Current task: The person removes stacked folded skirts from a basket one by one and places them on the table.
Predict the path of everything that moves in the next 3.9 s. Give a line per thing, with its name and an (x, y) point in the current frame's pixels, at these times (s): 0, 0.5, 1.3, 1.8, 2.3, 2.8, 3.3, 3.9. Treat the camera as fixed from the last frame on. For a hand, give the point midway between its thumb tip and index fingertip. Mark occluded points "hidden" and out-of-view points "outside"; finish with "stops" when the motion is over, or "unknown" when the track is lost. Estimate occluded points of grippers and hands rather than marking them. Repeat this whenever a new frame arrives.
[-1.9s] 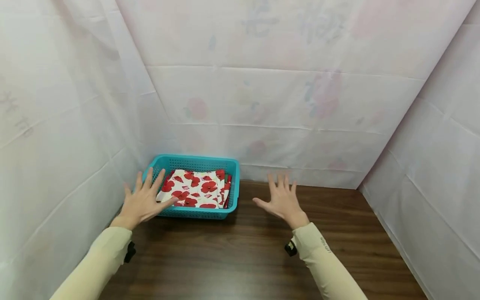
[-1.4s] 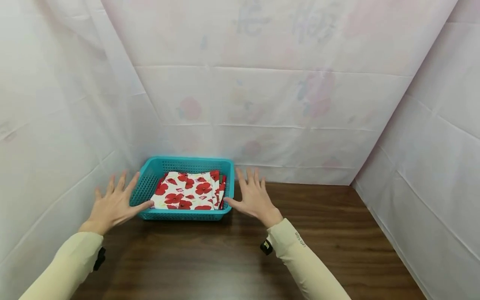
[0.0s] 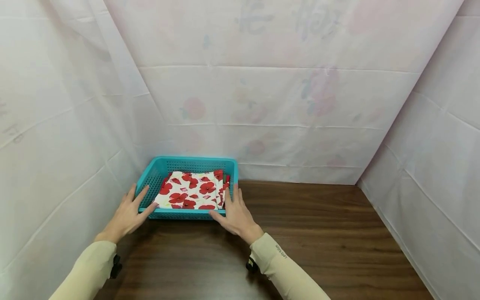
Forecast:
left hand: (144, 195) (143, 197) (143, 197) (143, 197) (143, 197) (141, 197) (141, 194) (146, 169)
right hand: (212, 200) (213, 201) (208, 204) (207, 204) (208, 203) (208, 202) (209, 201) (202, 180)

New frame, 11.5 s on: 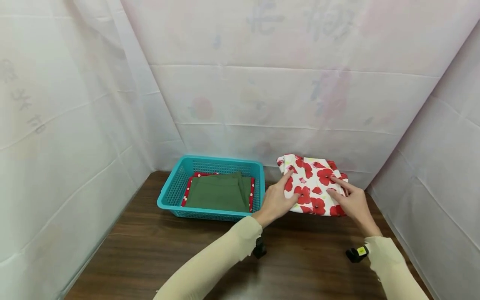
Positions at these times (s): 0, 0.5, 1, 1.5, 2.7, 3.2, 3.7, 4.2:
white skirt with red flowers: (312, 185) (329, 193) (337, 200) (339, 207) (339, 212) (336, 211) (340, 213) (340, 213)
left hand: (291, 182) (306, 191) (314, 202) (312, 208) (315, 224) (313, 206) (301, 195) (272, 178)
right hand: (325, 184) (343, 191) (350, 198) (348, 203) (360, 221) (350, 213) (332, 200) (309, 184)

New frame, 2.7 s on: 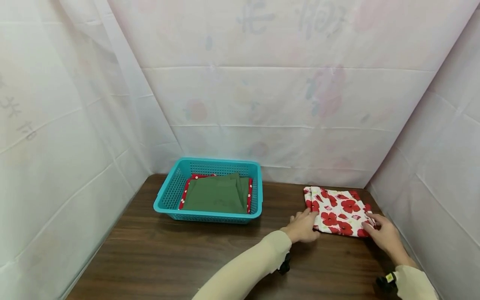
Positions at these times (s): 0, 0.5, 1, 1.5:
left hand: (314, 224) (312, 206) (299, 195) (269, 179)
right hand: (359, 220) (349, 212) (331, 199) (307, 184)

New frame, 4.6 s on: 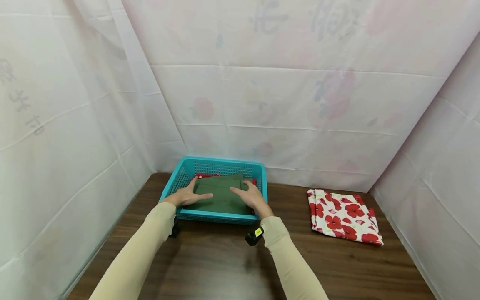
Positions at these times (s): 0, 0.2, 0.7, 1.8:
left hand: (196, 186) (197, 187) (198, 192) (206, 189)
right hand: (231, 184) (229, 189) (225, 193) (229, 189)

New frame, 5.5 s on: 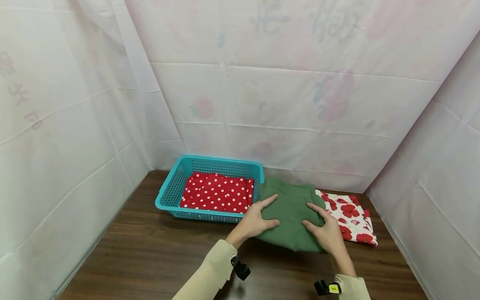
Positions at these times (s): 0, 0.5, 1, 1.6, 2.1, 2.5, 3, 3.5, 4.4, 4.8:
olive green folded skirt: (290, 214) (297, 221) (297, 225) (298, 212) (297, 200) (294, 200) (290, 205) (292, 209) stops
left hand: (273, 208) (280, 211) (279, 217) (280, 206) (279, 193) (280, 195) (275, 200) (275, 203) (290, 206) (292, 197)
right hand: (300, 212) (306, 218) (306, 221) (306, 208) (304, 196) (299, 196) (293, 203) (297, 210) (302, 205) (306, 202)

